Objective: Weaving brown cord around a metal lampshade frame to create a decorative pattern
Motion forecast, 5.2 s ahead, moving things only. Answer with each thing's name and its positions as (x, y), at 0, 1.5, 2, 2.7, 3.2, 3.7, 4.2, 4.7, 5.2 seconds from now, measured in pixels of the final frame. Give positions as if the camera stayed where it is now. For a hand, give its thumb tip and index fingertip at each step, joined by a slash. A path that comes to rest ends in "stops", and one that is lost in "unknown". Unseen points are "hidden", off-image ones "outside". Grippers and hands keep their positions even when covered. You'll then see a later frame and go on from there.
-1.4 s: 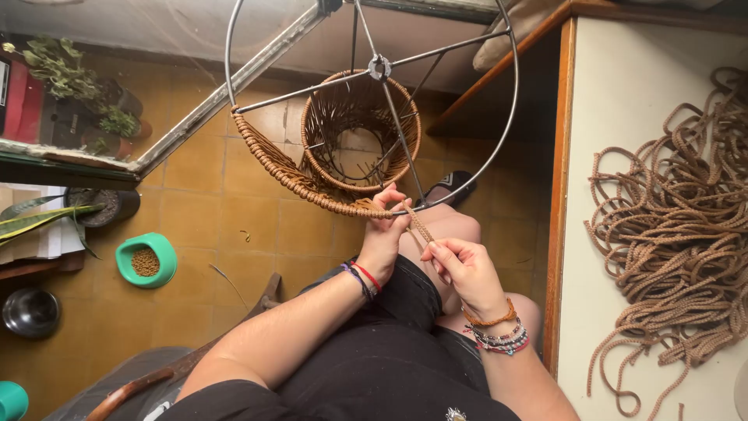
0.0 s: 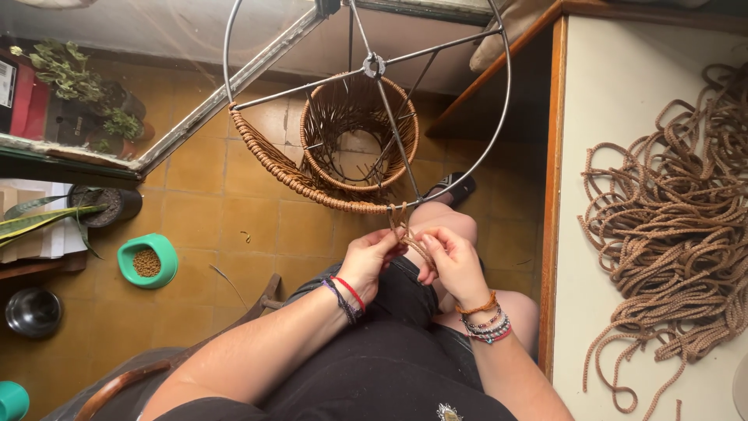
metal lampshade frame with woven cord: (372, 99) (372, 99) (372, 99) (372, 99) (372, 99) (369, 100) (371, 99) (373, 99) (305, 66)
length of brown cord: (406, 232) (418, 234) (399, 226) (399, 212) (396, 213) (389, 213) (387, 211) (386, 210) hidden
left hand: (405, 228)/(404, 232) (405, 257)/(403, 256) (405, 262)/(400, 260) (398, 256)/(398, 249) (406, 218)/(412, 214) (395, 223)/(401, 224) (389, 222)/(404, 228) (386, 216)/(386, 219) (549, 316)/(553, 336)
right hand: (426, 237)/(414, 238) (459, 239)/(458, 215) (408, 237)/(405, 212) (394, 233)/(392, 240) (420, 210)/(416, 198) (405, 208)/(394, 206) (408, 204)/(390, 204) (417, 218)/(409, 203) (572, 370)/(568, 355)

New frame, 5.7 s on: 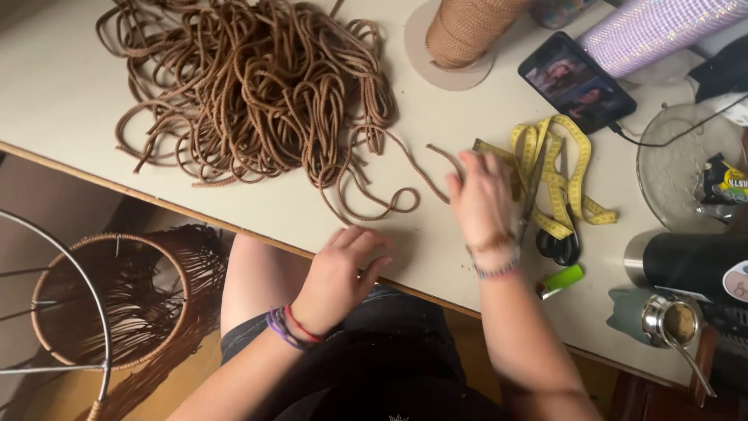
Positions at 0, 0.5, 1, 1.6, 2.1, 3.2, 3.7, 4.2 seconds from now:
metal lampshade frame with woven cord: (64, 316) (64, 316) (64, 316) (64, 316) (64, 316) outside outside outside
length of brown cord: (403, 191) (412, 198) (406, 215) (401, 216) (336, 241) (160, 352) (152, 354) (155, 357)
left hand: (393, 261)/(388, 245) (357, 254)/(359, 250) (394, 248)/(406, 247) (392, 239)/(389, 235) (274, 286)/(287, 273) (138, 339)/(146, 325) (116, 361)/(123, 344) (111, 362)/(126, 347)
right hand: (449, 178)/(461, 157) (472, 219)/(469, 208) (433, 242)/(425, 243) (398, 252)/(395, 258) (280, 285)/(278, 296) (67, 368)/(51, 371) (86, 367)/(65, 378) (76, 379)/(83, 383)

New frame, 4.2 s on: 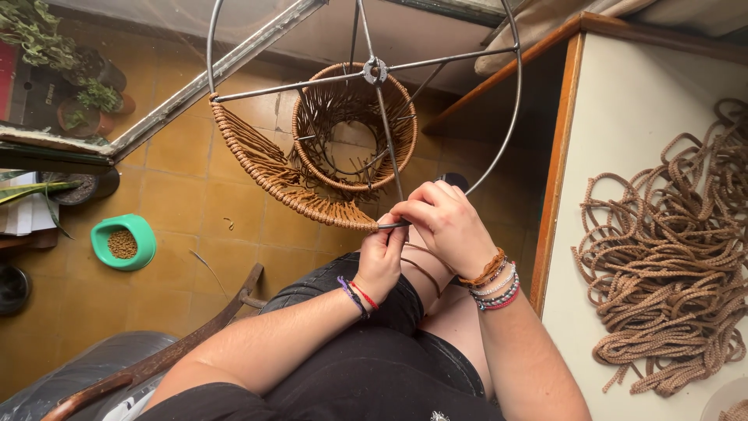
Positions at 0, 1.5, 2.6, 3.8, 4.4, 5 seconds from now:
length of brown cord: (418, 257) (412, 253) (448, 257) (435, 252) (413, 250) (411, 257)
left hand: (401, 218)/(413, 224) (418, 244)/(421, 245) (505, 326)/(501, 326) (463, 293)/(472, 295) (426, 311)/(423, 317) (420, 257)/(436, 264)
right hand: (402, 210)/(395, 213) (442, 240)/(426, 226) (488, 325)/(480, 319) (480, 304)/(464, 291) (410, 289)/(404, 294) (413, 313)/(415, 313)

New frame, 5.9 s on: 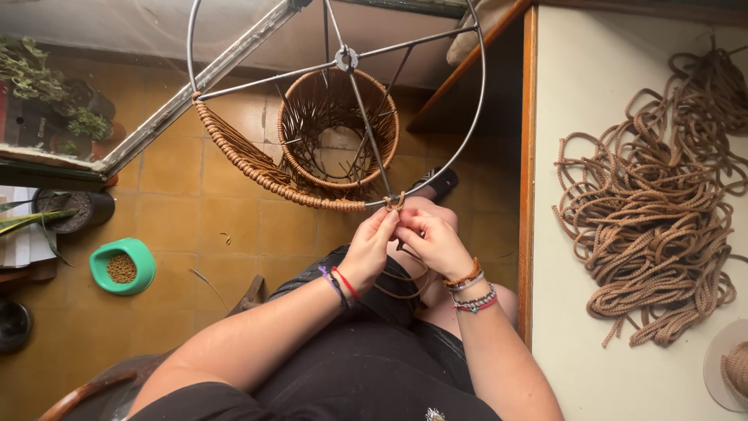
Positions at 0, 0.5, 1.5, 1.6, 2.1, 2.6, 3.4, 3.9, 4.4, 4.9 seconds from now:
length of brown cord: (395, 210) (402, 236) (403, 257) (405, 254) (403, 240) (387, 247) (379, 250) (354, 213) (351, 212) (362, 207)
left hand: (398, 212)/(413, 225) (395, 201)/(404, 214) (389, 216)/(400, 221) (390, 216)/(403, 226) (386, 214)/(383, 198) (356, 214)/(353, 203) (363, 230)/(372, 223) (353, 227)/(366, 227) (353, 217)/(367, 215) (368, 211)/(375, 237)
right hand: (394, 234)/(390, 231) (405, 195)/(401, 189) (385, 194)/(397, 177) (385, 192)/(397, 178) (404, 193)/(401, 196) (374, 202)/(366, 205) (369, 205)/(347, 206) (368, 208)/(361, 208) (370, 207)/(356, 210) (377, 201)/(369, 206)

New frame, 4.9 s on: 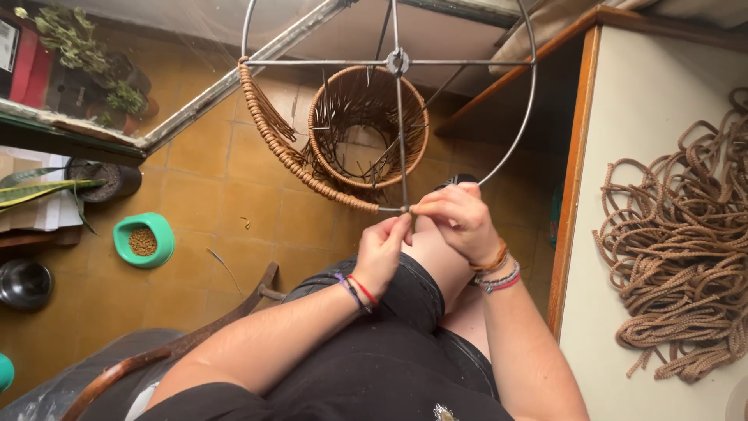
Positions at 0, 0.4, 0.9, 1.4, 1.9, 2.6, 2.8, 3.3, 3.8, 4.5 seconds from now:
metal lampshade frame with woven cord: (390, 96) (397, 96) (393, 100) (383, 91) (387, 87) (369, 75) (371, 79) (378, 83) stops
length of brown cord: (407, 212) (436, 208) hidden hidden hidden (394, 176) stops
left hand: (406, 215)/(411, 242) (430, 218)/(448, 228) (415, 252)/(416, 232) (323, 169)/(329, 163) (262, 146)/(267, 145) (251, 116)/(246, 105) (256, 119)/(246, 102) (264, 131)/(251, 131) (267, 140)/(256, 145) (282, 156)/(272, 161)
right hand: (424, 209)/(414, 212) (450, 202)/(452, 199) (436, 220)/(428, 204) (373, 238)/(369, 204) (365, 229)/(364, 191) (338, 216)/(335, 176) (347, 217)/(353, 174) (360, 217)/(369, 174) stops

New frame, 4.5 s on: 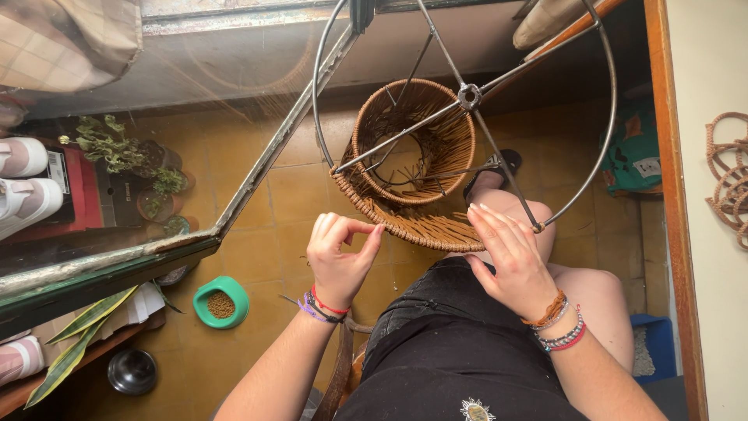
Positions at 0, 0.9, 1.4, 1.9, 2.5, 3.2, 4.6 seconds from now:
metal lampshade frame with woven cord: (456, 122) (461, 119) (463, 116) (464, 119) (464, 120) (475, 120) (477, 120)
left hand: (381, 223)/(374, 231) (391, 225)/(378, 240) (391, 225)/(378, 240) (391, 226)/(379, 239) (392, 226)/(379, 239) (458, 248)/(459, 240) (469, 244)/(469, 244)
right hand: (468, 256)/(468, 211) (412, 313)/(413, 254) (414, 309)/(415, 250) (427, 311)/(431, 252) (432, 315)/(447, 255) (445, 315)/(459, 255) (473, 314)/(501, 248)

